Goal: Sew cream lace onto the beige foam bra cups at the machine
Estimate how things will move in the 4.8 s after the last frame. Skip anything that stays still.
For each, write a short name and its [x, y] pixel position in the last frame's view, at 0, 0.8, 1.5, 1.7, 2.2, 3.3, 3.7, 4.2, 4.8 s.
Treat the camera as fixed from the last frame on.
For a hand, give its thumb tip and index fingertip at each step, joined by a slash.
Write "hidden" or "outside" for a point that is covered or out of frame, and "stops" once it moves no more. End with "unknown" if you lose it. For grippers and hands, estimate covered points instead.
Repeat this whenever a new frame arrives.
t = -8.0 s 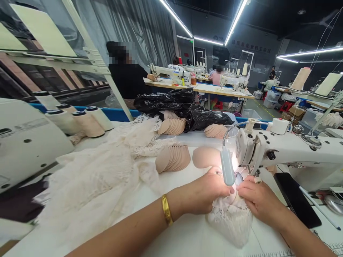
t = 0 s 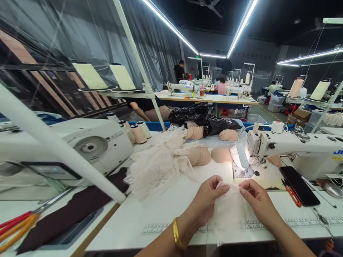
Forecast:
cream lace piece: [230, 211] [230, 206] [228, 204] [230, 211] [231, 176] [238, 181] [228, 189] [218, 188] [233, 181]
beige foam bra cup: hidden [192, 155] [224, 175] [235, 187] [225, 169] [238, 178] [235, 180] [233, 189] [233, 177]
left hand: [233, 186]/[222, 186] [193, 157]/[196, 158] [228, 182]/[228, 172] [237, 198]/[242, 181] unknown
right hand: [241, 188]/[241, 192] [239, 181]/[239, 189] [235, 186]/[235, 187] [237, 188]/[236, 193] [245, 178]/[236, 179] [247, 182]/[243, 189] [251, 182]/[243, 186] [244, 184]/[242, 184] [246, 181]/[243, 181]

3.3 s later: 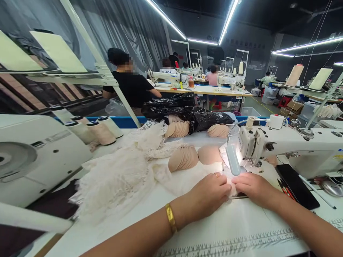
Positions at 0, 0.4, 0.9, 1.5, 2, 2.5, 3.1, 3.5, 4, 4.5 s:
cream lace piece: [229, 187] [217, 199] [204, 200] [223, 189] [219, 198] [228, 193] [234, 190] stops
beige foam bra cup: [229, 183] [225, 188] [223, 199] [223, 184] [224, 190] [231, 187] [234, 187] stops
left hand: [225, 195]/[223, 199] [219, 188]/[220, 186] [222, 180]/[212, 191] [210, 189]/[217, 189] [213, 180]/[218, 183] [222, 188]/[221, 198] [232, 193]/[232, 195] [231, 191]/[229, 197] stops
right hand: [240, 188]/[235, 196] [244, 187]/[235, 194] [236, 192]/[234, 191] [239, 188]/[235, 188] [244, 188]/[237, 194] [245, 189]/[236, 192] [247, 194]/[241, 202] stops

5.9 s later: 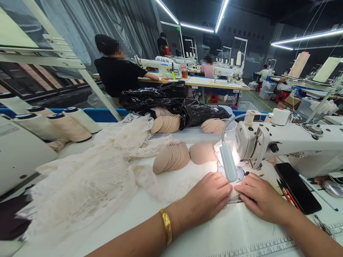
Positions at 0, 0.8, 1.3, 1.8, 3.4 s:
cream lace piece: [233, 191] [230, 190] [230, 186] [228, 177] [229, 244]
beige foam bra cup: [233, 188] [232, 185] [231, 183] [226, 173] [232, 248]
left hand: [228, 194]/[226, 199] [228, 183]/[227, 187] [228, 180]/[225, 182] [221, 176]/[226, 180] [226, 223]/[234, 216]
right hand: [244, 194]/[235, 195] [242, 184]/[235, 185] [244, 184]/[235, 183] [240, 184]/[234, 182] [246, 226]/[249, 195]

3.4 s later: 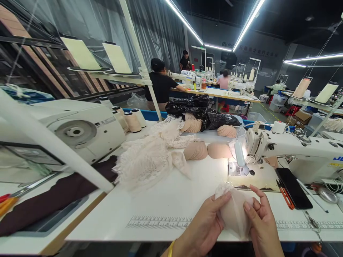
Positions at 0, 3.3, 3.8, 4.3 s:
cream lace piece: [234, 210] [242, 182] [245, 175] [244, 176]
beige foam bra cup: [235, 213] [240, 179] [244, 174] [243, 173]
right hand: [246, 200]/[250, 186] [253, 181]/[246, 185] [254, 174]/[247, 173] [254, 176]/[246, 172]

